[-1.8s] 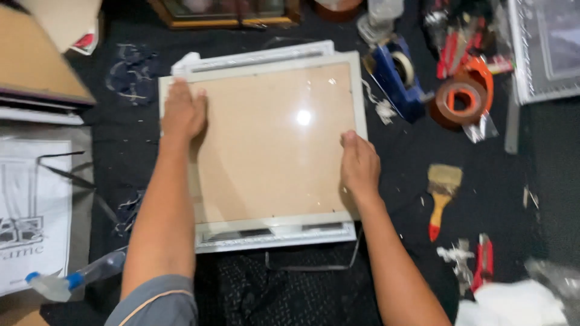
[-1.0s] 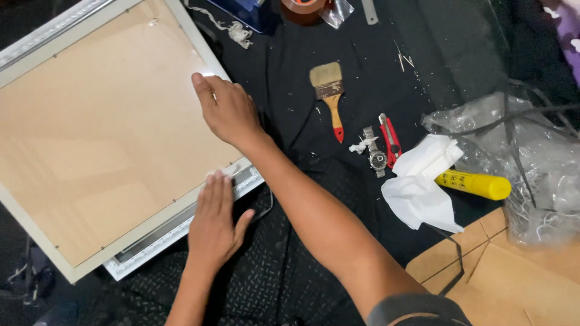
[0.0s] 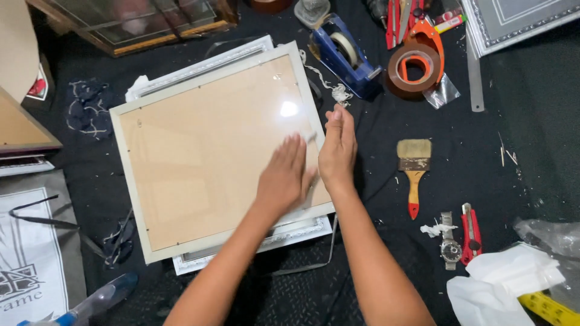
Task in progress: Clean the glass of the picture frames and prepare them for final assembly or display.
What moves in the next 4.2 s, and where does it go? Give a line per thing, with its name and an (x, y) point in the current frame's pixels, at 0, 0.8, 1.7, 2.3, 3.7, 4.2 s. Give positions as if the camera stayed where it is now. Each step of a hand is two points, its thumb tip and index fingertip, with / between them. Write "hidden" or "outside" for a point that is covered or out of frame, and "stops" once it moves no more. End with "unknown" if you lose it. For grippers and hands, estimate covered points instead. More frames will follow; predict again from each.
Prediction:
white picture frame with tulip print: (222, 152) (223, 150) (226, 150) (228, 153) (205, 168) (183, 169)
small white tissue wad: (304, 139) (257, 58) (231, 58) (244, 203) (220, 235) (168, 234)
left hand: (315, 168)/(302, 140) (279, 88)/(259, 71) (252, 85)/(234, 66) (264, 239)/(245, 206) (135, 206)/(137, 202) (141, 200)/(150, 190)
right hand: (339, 114)/(336, 106) (308, 118)/(301, 122) (308, 127)/(305, 125) (300, 138)/(308, 134) (225, 248)/(222, 225) (174, 282)/(169, 248)

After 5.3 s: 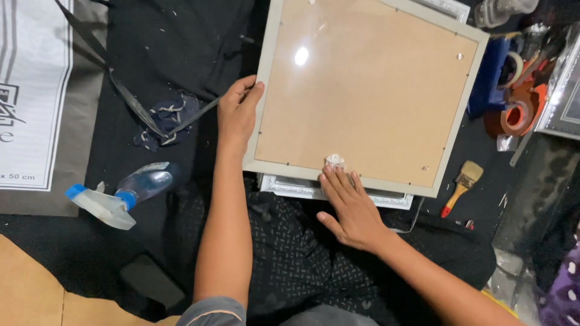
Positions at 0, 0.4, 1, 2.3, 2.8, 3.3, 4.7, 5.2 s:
white picture frame with tulip print: (364, 91) (366, 71) (354, 87) (363, 103) (394, 102) (508, 188) (366, 109) (364, 110)
small white tissue wad: (334, 162) (345, 104) hidden hidden hidden hidden hidden (444, 146)
left hand: (261, 81)/(261, 77) (253, 71)/(260, 75) (242, 68)/(262, 86) (266, 76)/(267, 76) (263, 75)/(279, 71) (243, 88)/(274, 58) (263, 71)/(267, 50) (221, 56)/(227, 49)
right hand: (317, 213)/(321, 172) (316, 147)/(329, 115) unknown

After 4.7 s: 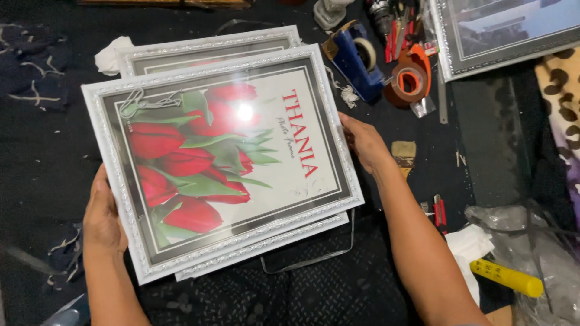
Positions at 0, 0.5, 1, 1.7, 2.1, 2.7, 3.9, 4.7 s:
white picture frame with tulip print: (227, 161) (224, 163) (200, 168) (200, 168) (200, 168) (200, 168) (253, 152) (272, 148)
small white tissue wad: hidden (364, 141) (323, 202) (219, 241) (112, 256) (162, 95) hidden hidden
left hand: (101, 181)/(119, 155) (71, 183)/(93, 168) (82, 175)/(99, 171) (28, 196)/(86, 173) (9, 197)/(85, 173) (30, 190)/(92, 173) (336, 151)/(329, 123) (350, 213)/(344, 192)
right hand: (344, 116)/(333, 113) (369, 144)/(370, 142) (316, 225)/(321, 207) (232, 291)/(223, 260) (135, 262)/(124, 225) (169, 100)/(181, 73) (356, 120)/(346, 114) (383, 108)/(374, 104)

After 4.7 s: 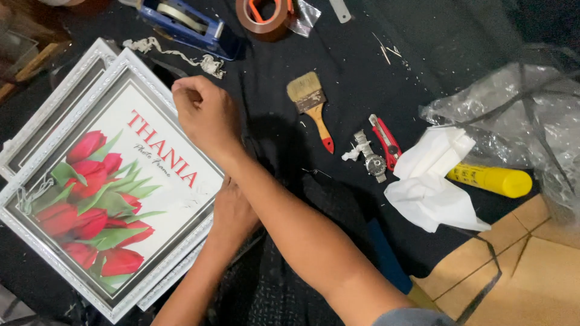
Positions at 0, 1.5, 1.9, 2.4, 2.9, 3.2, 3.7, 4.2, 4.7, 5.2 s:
white picture frame with tulip print: (118, 186) (118, 203) stops
paintbrush with red-tipped wooden handle: (311, 104) (187, 242) (210, 238) outside outside (181, 229) (94, 288) outside (166, 198) (40, 306)
left hand: (268, 187)/(258, 168) (177, 250)/(180, 238) (206, 248)/(205, 238) outside outside (170, 237)/(172, 226) (86, 300)/(87, 293) outside (153, 207)/(156, 199) (25, 315)/(27, 315)
right hand: (175, 90)/(175, 86) (225, 150)/(230, 152) (209, 136)/(214, 124) (221, 160)/(232, 157) (236, 144)/(242, 142) (233, 163)/(226, 141) (225, 167)/(224, 147) (218, 156)/(221, 134) (212, 127)/(205, 118) (204, 137)/(199, 126)

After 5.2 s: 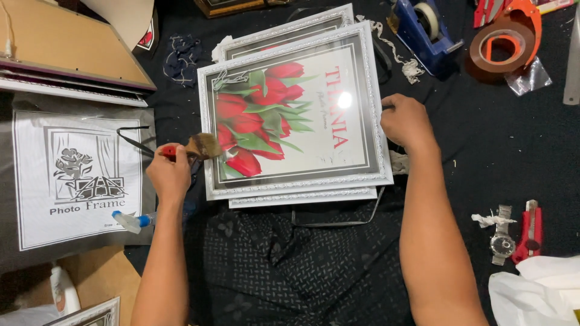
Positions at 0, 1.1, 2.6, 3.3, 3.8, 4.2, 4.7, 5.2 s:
paintbrush with red-tipped wooden handle: (195, 149) (219, 132) (193, 107) (291, 92) (203, 94) (357, 67) (217, 102) (288, 54)
left hand: (180, 148)/(178, 149) (205, 132)/(204, 131) (188, 111)/(187, 109) (278, 90)/(276, 90) (194, 96)/(193, 96) (339, 68)/(339, 65) (198, 101)/(200, 102) (272, 59)/(273, 57)
right hand: (389, 113)/(384, 103) (385, 96)/(385, 101) (370, 106)/(380, 97) (379, 109)/(387, 101) stops

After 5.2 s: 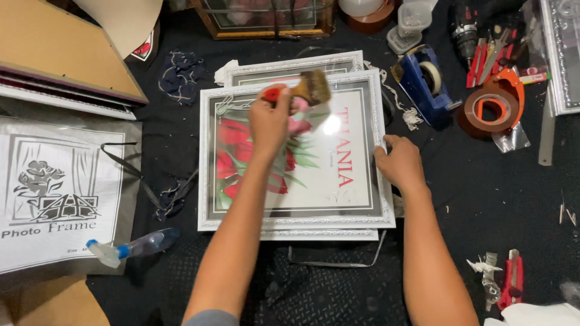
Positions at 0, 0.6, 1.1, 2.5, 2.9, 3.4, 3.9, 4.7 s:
paintbrush with red-tipped wooden handle: (303, 89) (299, 85) (199, 95) (190, 111) (336, 160) (371, 130) (356, 59) (268, 179)
left hand: (287, 92)/(286, 90) (283, 79)/(279, 83) (178, 85)/(175, 91) (180, 105)/(181, 103) (315, 139)/(316, 139) (364, 117)/(365, 116) (345, 48)/(345, 48) (240, 200)/(246, 196)
right hand: (380, 148)/(387, 139) (381, 147)/(388, 141) (381, 145)/(386, 138) (384, 145)/(383, 139) (393, 136)/(390, 136) (404, 121)/(396, 130) (399, 126)/(387, 131) (373, 145)/(386, 142)

